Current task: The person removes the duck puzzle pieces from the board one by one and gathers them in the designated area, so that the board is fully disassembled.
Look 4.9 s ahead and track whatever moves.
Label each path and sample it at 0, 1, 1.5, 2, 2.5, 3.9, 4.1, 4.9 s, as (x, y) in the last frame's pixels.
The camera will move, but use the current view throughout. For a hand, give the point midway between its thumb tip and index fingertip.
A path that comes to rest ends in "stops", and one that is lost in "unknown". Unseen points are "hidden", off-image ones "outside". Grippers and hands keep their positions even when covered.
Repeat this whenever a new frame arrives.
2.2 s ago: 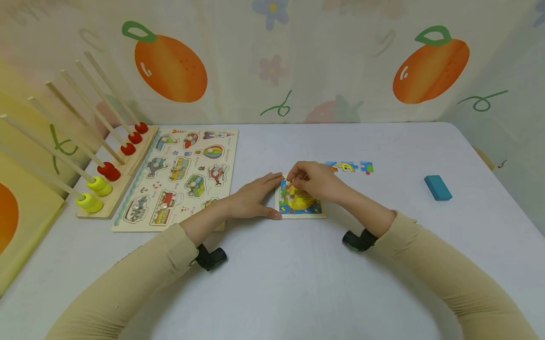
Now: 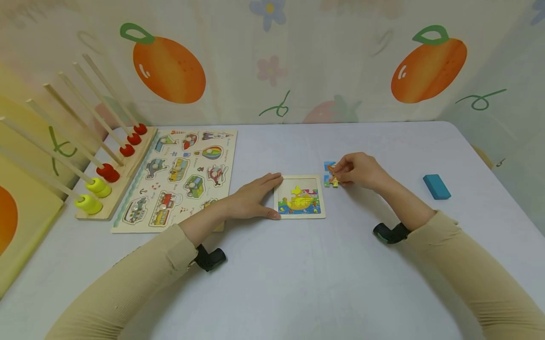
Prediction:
right hand: (329, 176) (332, 174) (324, 172) (311, 179) (298, 187) (295, 195) stops

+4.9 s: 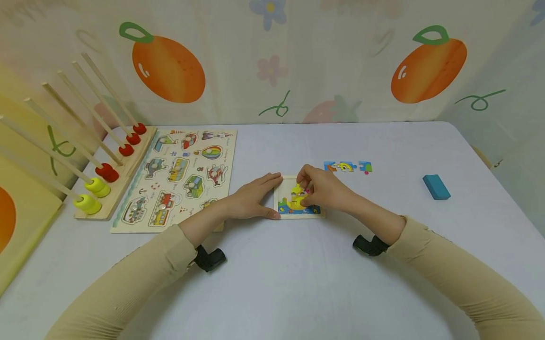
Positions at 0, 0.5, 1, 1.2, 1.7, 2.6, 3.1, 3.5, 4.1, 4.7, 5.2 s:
yellow duck body puzzle piece: (297, 194) (297, 193) (298, 189) (303, 187) (321, 182) (348, 178) (351, 182) stops
right hand: (294, 193) (294, 187) (295, 184) (300, 181) (319, 174) (343, 172) (346, 176) (345, 177) (345, 177) (345, 175) (345, 167)

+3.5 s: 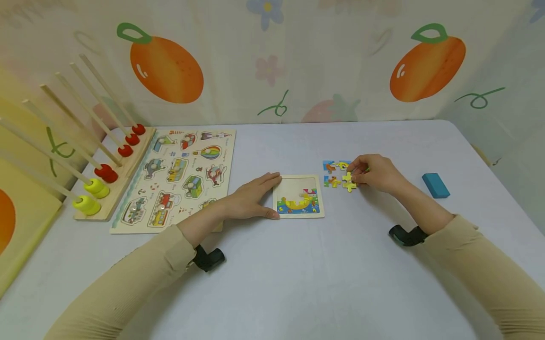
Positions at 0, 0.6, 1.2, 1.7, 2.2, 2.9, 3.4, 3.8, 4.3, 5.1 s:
right hand: (344, 176) (344, 177) (344, 174) (344, 166) (332, 167) (311, 171) (301, 182) (300, 191) (302, 198) (302, 198)

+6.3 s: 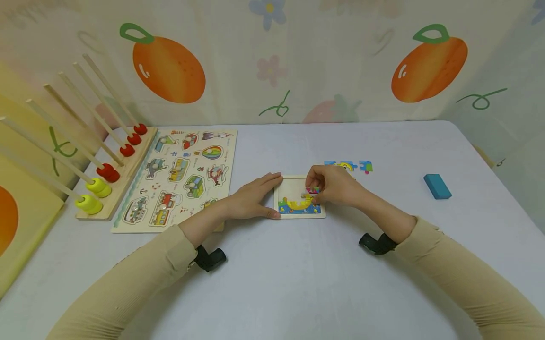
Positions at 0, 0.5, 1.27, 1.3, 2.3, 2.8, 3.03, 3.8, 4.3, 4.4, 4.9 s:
pink and yellow duck tail puzzle piece: (313, 192) (312, 192) (328, 171) (330, 170) (368, 171) (369, 180) stops
right hand: (306, 196) (304, 196) (319, 173) (320, 172) (357, 168) (361, 177) (362, 178) (365, 180) (362, 171) (359, 169) (332, 174)

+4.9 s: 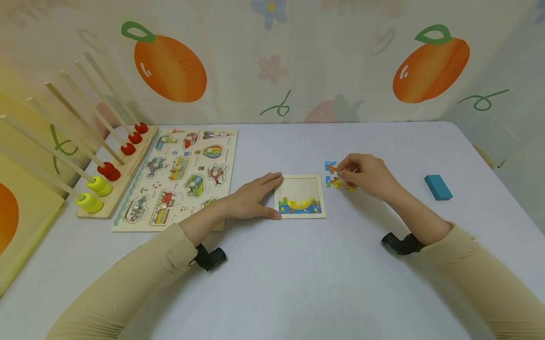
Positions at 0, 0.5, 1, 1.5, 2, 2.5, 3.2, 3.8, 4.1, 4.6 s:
right hand: (332, 174) (303, 183) (285, 188) (282, 195) (282, 205) (283, 205) (282, 205) (282, 201) (283, 197) (285, 188)

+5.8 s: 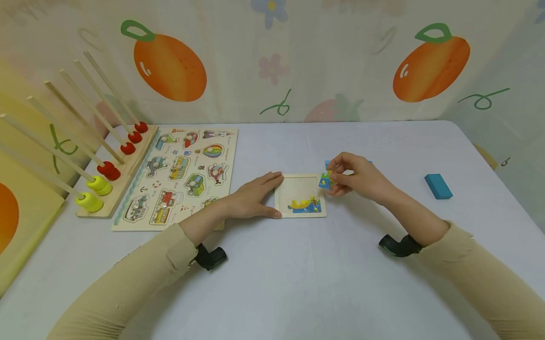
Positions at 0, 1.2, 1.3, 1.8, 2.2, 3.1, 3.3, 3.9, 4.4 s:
blue water corner puzzle piece: (325, 181) (335, 194) (334, 195) (334, 198) (334, 198) (334, 197) (334, 199) (334, 199) hidden
right hand: (324, 174) (331, 187) (330, 189) (330, 192) (330, 192) (330, 189) (329, 188) (316, 188) (302, 197)

